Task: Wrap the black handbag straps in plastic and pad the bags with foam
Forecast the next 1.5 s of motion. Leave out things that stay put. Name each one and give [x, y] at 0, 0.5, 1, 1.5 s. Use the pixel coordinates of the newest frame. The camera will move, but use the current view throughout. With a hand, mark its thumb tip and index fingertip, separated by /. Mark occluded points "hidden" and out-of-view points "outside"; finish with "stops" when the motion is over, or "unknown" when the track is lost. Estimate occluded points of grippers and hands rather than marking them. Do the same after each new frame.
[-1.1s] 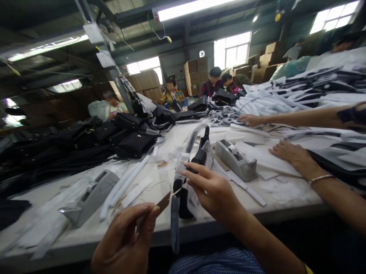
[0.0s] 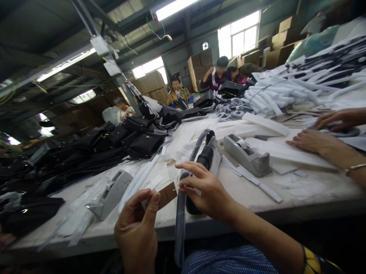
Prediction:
brown and white hang tag: [166, 195] [163, 186] [163, 188] hidden
left hand: [155, 195]/[147, 191] [153, 182]/[145, 179] [155, 186]/[146, 183] [179, 209]/[177, 209]
right hand: [184, 187]/[181, 189] [183, 182]/[176, 179] [184, 178]/[182, 182] [188, 179]/[178, 174]

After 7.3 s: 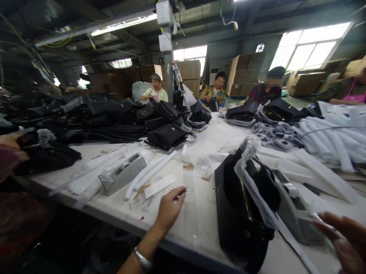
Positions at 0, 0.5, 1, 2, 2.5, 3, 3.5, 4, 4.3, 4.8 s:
black handbag with wrapped handle: [245, 207] hidden hidden [252, 214] [254, 216] [253, 216] [248, 214] [250, 210] [248, 213] [246, 212]
left hand: [186, 191]/[187, 187] [170, 173]/[167, 171] [175, 173]/[171, 171] outside outside outside outside/[239, 261] [257, 255]/[243, 232] [253, 267]/[247, 250] [248, 259]/[244, 250]

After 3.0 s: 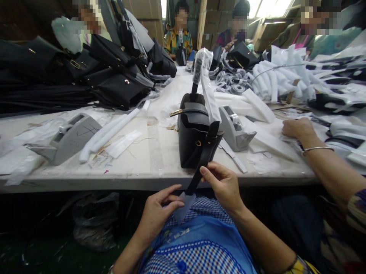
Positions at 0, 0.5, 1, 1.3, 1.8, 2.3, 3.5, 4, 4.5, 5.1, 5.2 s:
black handbag with wrapped handle: [198, 135] [197, 137] [196, 131] [195, 135] [192, 132] [188, 134] hidden hidden [191, 141] stops
clear plastic strap sleeve: [184, 206] [194, 187] [197, 174] [196, 175] [190, 177] [187, 165] hidden hidden [184, 167] [187, 170] [187, 170]
left hand: [183, 202]/[181, 186] [195, 179]/[191, 171] [198, 158]/[191, 150] [195, 167]/[195, 162] [191, 163]/[192, 160] [185, 174]/[192, 164] unknown
right hand: [201, 169]/[201, 173] [207, 167]/[203, 166] [202, 157]/[200, 160] [200, 156]/[199, 162] [195, 153]/[195, 162] [186, 159]/[189, 169] [247, 123]/[245, 127] [271, 117]/[256, 128] [243, 153]/[237, 156] [191, 167]/[192, 176] [194, 169]/[190, 175]

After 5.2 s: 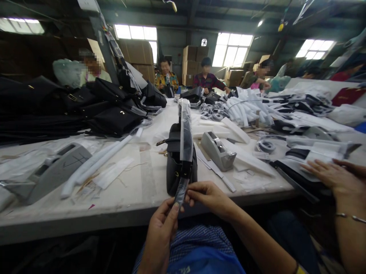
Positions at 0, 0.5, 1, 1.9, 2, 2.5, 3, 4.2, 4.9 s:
black handbag with wrapped handle: [182, 164] [181, 163] [179, 161] [178, 165] [178, 165] [178, 165] [178, 168] [170, 160] [176, 162]
left hand: [180, 202]/[182, 202] [185, 202]/[187, 209] [183, 204]/[185, 210] [188, 209]/[190, 216] [187, 207]/[189, 215] [183, 207]/[185, 209] [184, 206]/[187, 211] [163, 197]/[162, 188] [121, 164]/[117, 165]
right hand: [186, 192]/[184, 199] [180, 189]/[179, 191] [175, 190]/[175, 192] [171, 197]/[171, 201] [172, 195]/[170, 201] [168, 212]/[167, 202] [203, 139]/[192, 146] [163, 191]/[163, 188] [166, 189]/[169, 200]

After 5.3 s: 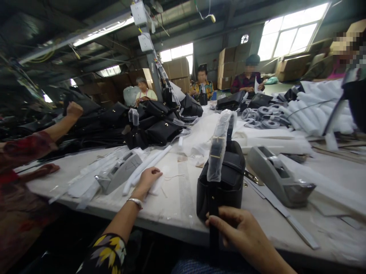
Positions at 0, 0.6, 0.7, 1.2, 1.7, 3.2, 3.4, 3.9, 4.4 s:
clear plastic strap sleeve: hidden [157, 179] [155, 183] [157, 185] [188, 243] outside outside [201, 241] [200, 232]
left hand: [161, 171]/[159, 169] [160, 167]/[158, 165] [161, 168]/[159, 166] [164, 168]/[162, 167] [190, 226]/[191, 226] [192, 260]/[191, 250] [195, 243]/[195, 233] [204, 206]/[202, 200] [195, 208]/[199, 204]
right hand: [209, 217]/[213, 231] [207, 214]/[201, 220] [207, 215]/[202, 220] [208, 215]/[202, 221] [206, 218]/[212, 241] [202, 212]/[196, 212] [202, 212]/[205, 230] [207, 211]/[204, 213] [201, 200]/[204, 216]

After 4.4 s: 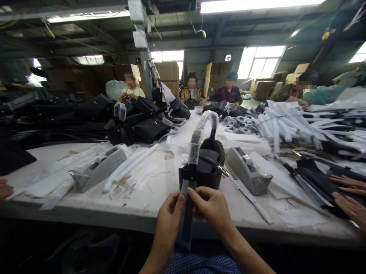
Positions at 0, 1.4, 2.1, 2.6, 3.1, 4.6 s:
black handbag with wrapped handle: [202, 171] [203, 172] [203, 178] [203, 180] [202, 179] [204, 176]
clear plastic strap sleeve: [186, 215] [185, 225] [189, 202] [188, 203] [188, 204] [196, 212]
left hand: [183, 195]/[186, 193] [172, 215]/[175, 204] [196, 214]/[187, 207] [196, 217]/[185, 209] [195, 218]/[185, 210] [194, 216]/[196, 234]
right hand: [188, 187]/[190, 202] [192, 189]/[195, 207] [259, 166]/[258, 170] [276, 170]/[269, 173] [267, 186]/[266, 191] [192, 213]/[186, 212]

